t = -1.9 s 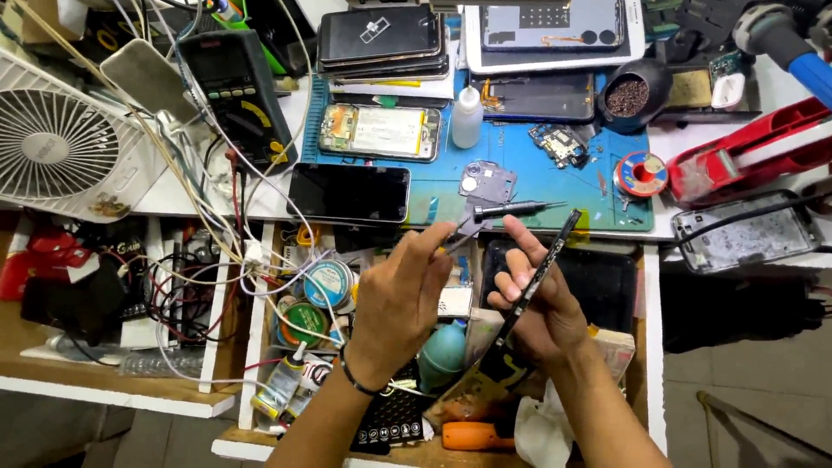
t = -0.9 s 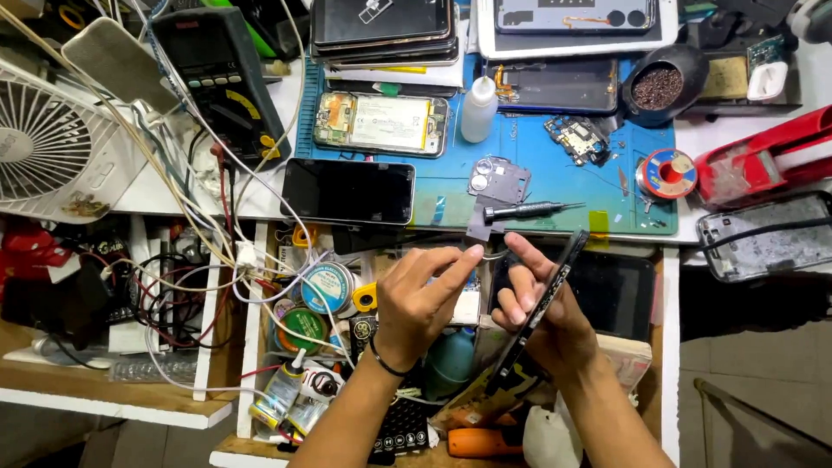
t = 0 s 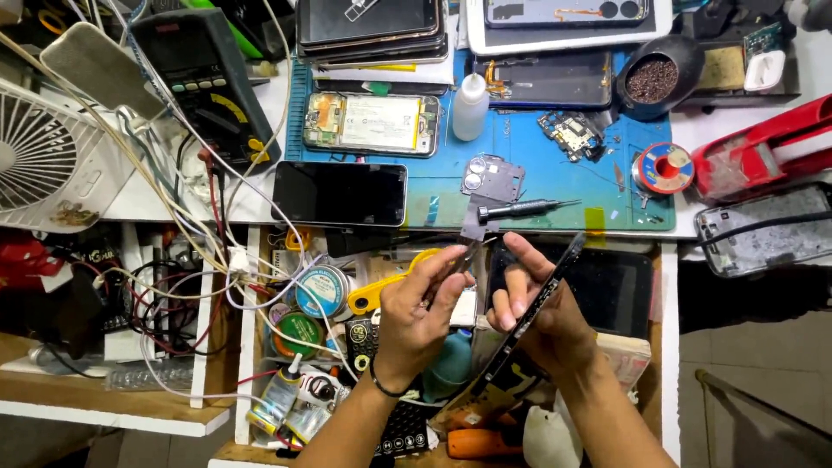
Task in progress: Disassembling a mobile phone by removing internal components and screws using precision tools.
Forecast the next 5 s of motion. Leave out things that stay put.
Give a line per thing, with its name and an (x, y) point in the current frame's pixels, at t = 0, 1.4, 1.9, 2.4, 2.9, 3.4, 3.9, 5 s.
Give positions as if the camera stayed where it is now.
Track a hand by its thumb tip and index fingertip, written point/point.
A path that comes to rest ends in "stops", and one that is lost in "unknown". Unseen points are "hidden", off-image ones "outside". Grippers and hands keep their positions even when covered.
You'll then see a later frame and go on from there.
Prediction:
curved metal tweezers: (458, 264) (472, 283) (471, 282) (468, 276) (466, 271) stops
left hand: (461, 277)/(466, 244) (476, 292)/(477, 263) (475, 291)/(478, 262) (471, 282)/(476, 255) (468, 277)/(476, 255) (469, 276)/(477, 254) stops

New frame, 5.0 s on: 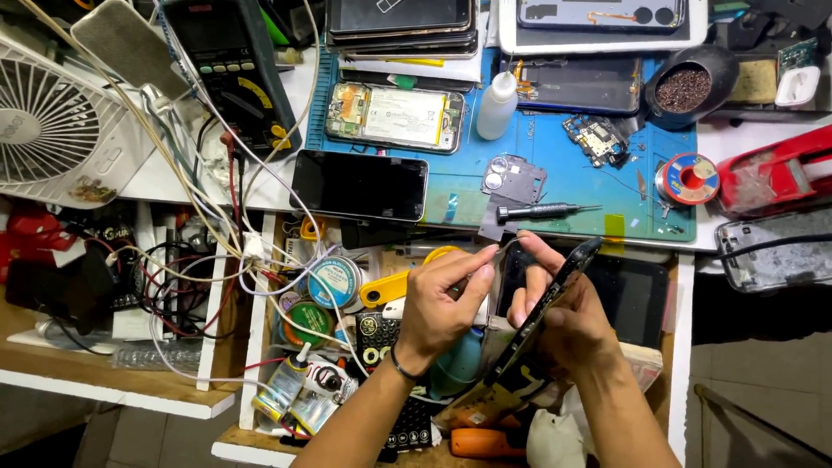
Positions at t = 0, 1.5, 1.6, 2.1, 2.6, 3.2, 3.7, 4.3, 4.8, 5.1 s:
opened smartphone with OG Plus screen film: (543, 308) (568, 272) (568, 272) (568, 271) (568, 272) (568, 272) (570, 271) (581, 268) (587, 264) (597, 253)
curved metal tweezers: (482, 269) (511, 230) (511, 230) (511, 229) (511, 229) (511, 228) (511, 228) (509, 219) (503, 190) (515, 179)
left hand: (488, 268)/(497, 246) (512, 234)/(523, 217) (512, 234)/(523, 217) (513, 234)/(522, 217) (514, 233)/(523, 217) (516, 232)/(526, 217) (516, 232)/(525, 217) (510, 221)/(520, 202) (504, 193)/(515, 178) (507, 186)/(521, 168)
right hand: (547, 321)/(524, 235) (586, 269)/(549, 206) (587, 267)/(549, 205) (588, 268)/(551, 205) (589, 267)/(550, 205) (588, 268)/(551, 205) (588, 267)/(551, 205) (601, 259)/(569, 205) (605, 248)/(600, 202) (609, 237)/(588, 191)

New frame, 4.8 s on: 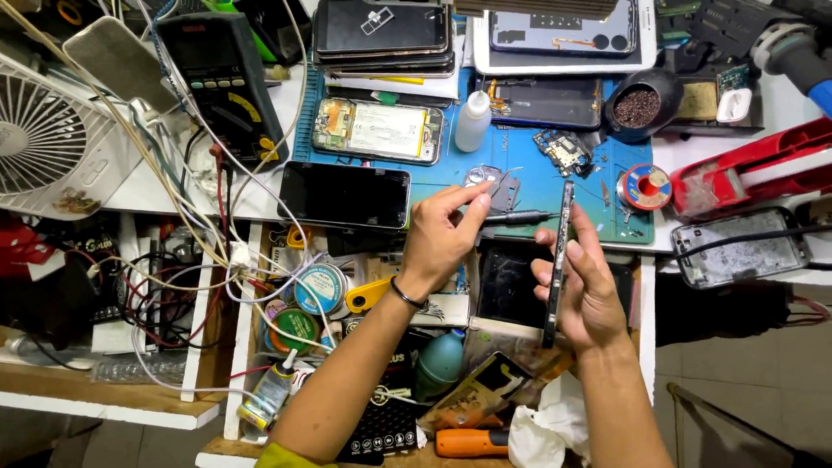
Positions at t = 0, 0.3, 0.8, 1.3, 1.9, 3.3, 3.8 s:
opened smartphone with OG Plus screen film: (559, 264) (567, 253) (573, 217) (570, 214) (571, 214) (605, 220) (617, 281)
curved metal tweezers: (481, 196) (491, 186) (492, 176) (508, 192) (510, 189) (496, 194) (513, 218)
left hand: (482, 199)/(492, 185) (484, 193)/(497, 176) (488, 185)/(499, 160) (511, 199)/(523, 172) (509, 195)/(522, 170) (497, 199)/(508, 172) (516, 232)/(523, 210)
right hand: (574, 248)/(569, 207) (576, 238)/(558, 197) (584, 205)/(544, 177) (577, 194)/(535, 195) (579, 193)/(539, 194) (621, 200)/(574, 199) (644, 269)/(608, 248)

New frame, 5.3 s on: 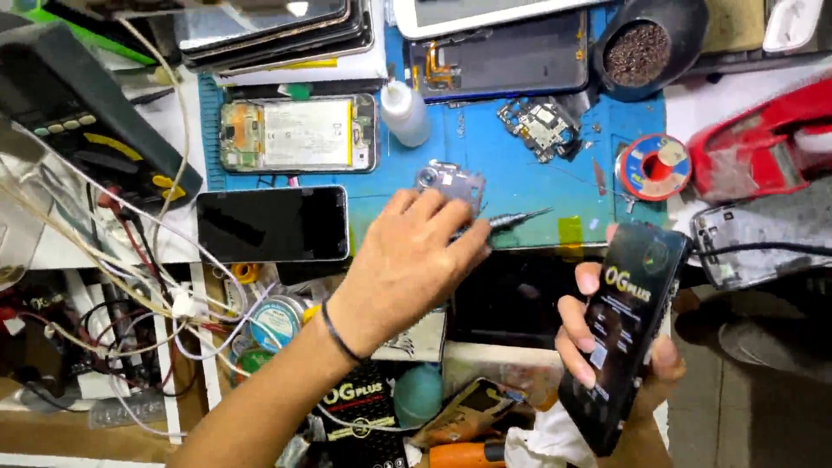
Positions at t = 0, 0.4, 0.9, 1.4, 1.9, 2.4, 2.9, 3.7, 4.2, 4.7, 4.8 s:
opened smartphone with OG Plus screen film: (621, 335) (614, 307) (641, 349) (641, 336) (642, 343) (642, 345) stops
curved metal tweezers: hidden hidden hidden hidden hidden hidden (450, 272) (475, 215) stops
left hand: (488, 238)/(477, 226) (454, 210)/(469, 205) (444, 233)/(459, 237) (436, 266)/(428, 255) (402, 323)/(379, 333) (389, 339)/(383, 339) (453, 290)/(455, 262) (462, 218)/(469, 208) stops
right hand: (663, 338)/(615, 235) (658, 317)/(606, 222) (685, 359)/(637, 241) (679, 339)/(637, 283) (688, 353)/(639, 289) (680, 347)/(645, 287) (688, 351)/(638, 312) (682, 347)/(632, 295) stops

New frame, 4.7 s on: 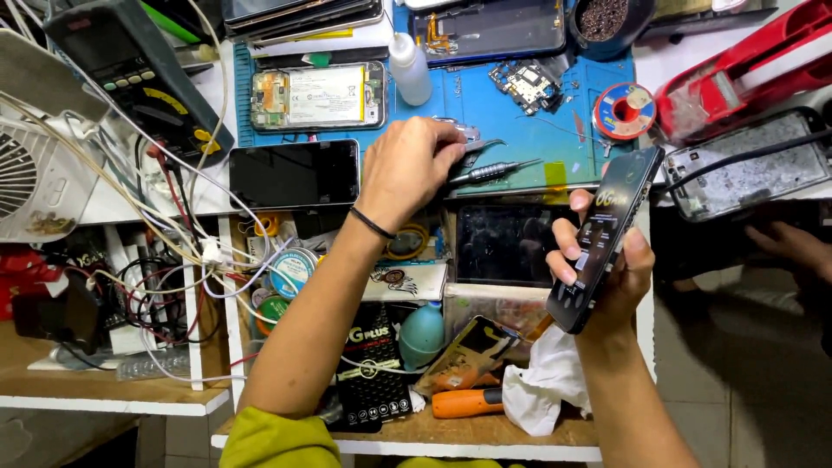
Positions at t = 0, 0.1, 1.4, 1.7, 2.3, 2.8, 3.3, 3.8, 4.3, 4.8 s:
opened smartphone with OG Plus screen film: (603, 239) (603, 239) (606, 239) (605, 240) (606, 239) (609, 239) (599, 242) (593, 241) (542, 246) (505, 219)
curved metal tweezers: (469, 149) (469, 149) (470, 150) (470, 151) (468, 150) (436, 146) (410, 246) hidden hidden hidden
left hand: (455, 149)/(460, 148) (455, 150)/(459, 148) (457, 150)/(461, 149) (457, 150)/(461, 151) (454, 152)/(459, 150) (434, 153)/(435, 130) (405, 257)/(403, 243) (392, 278)/(378, 254) (508, 298)/(497, 225) (496, 289)/(441, 193)
right hand: (640, 231)/(600, 200) (640, 232)/(600, 198) (641, 229)/(602, 186) (640, 229)/(601, 194) (642, 228)/(600, 205) (646, 229)/(601, 203) (627, 235)/(601, 183) (620, 240)/(592, 198) (587, 258)/(590, 180) (589, 330)/(615, 211)

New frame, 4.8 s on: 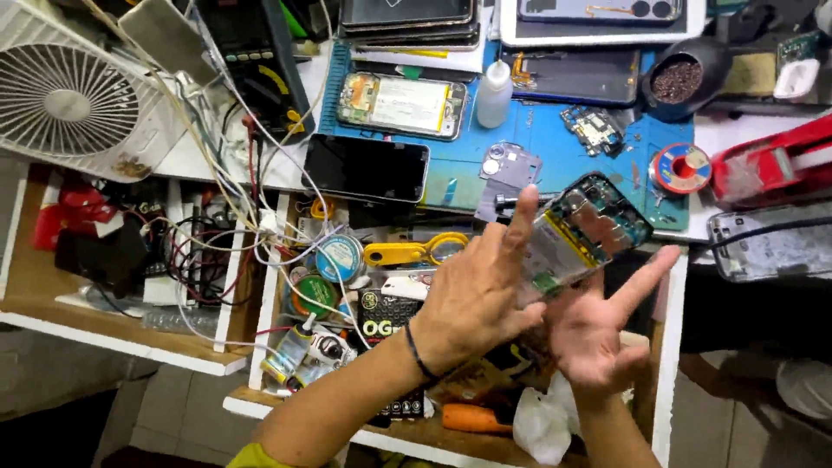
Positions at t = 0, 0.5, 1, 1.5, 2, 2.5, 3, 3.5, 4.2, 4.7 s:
opened smartphone with OG Plus screen film: (572, 238) (375, 165) (370, 163) (375, 163) (361, 163) stops
black precision screwdriver: (542, 201) (542, 201) (542, 201) (542, 201) (552, 200) (530, 185) (581, 249) (599, 262) (493, 156) (484, 143)
left hand: (542, 305)/(527, 201) (350, 214)/(361, 135) (340, 206)/(361, 129) (352, 211)/(367, 122) (548, 210)/(546, 191) (534, 200)/(532, 182) (585, 265)/(596, 239) (561, 267)/(617, 242) (475, 181)/(484, 160) (465, 155)/(469, 156)
right hand: (645, 345)/(672, 251) (647, 318)/(671, 235) (694, 301)/(702, 226) (711, 281)/(703, 222) (685, 261)/(678, 227) (679, 257)/(677, 231) (610, 258)/(578, 259) (623, 256)/(602, 255) (638, 254)/(632, 228) (659, 252)/(656, 229)

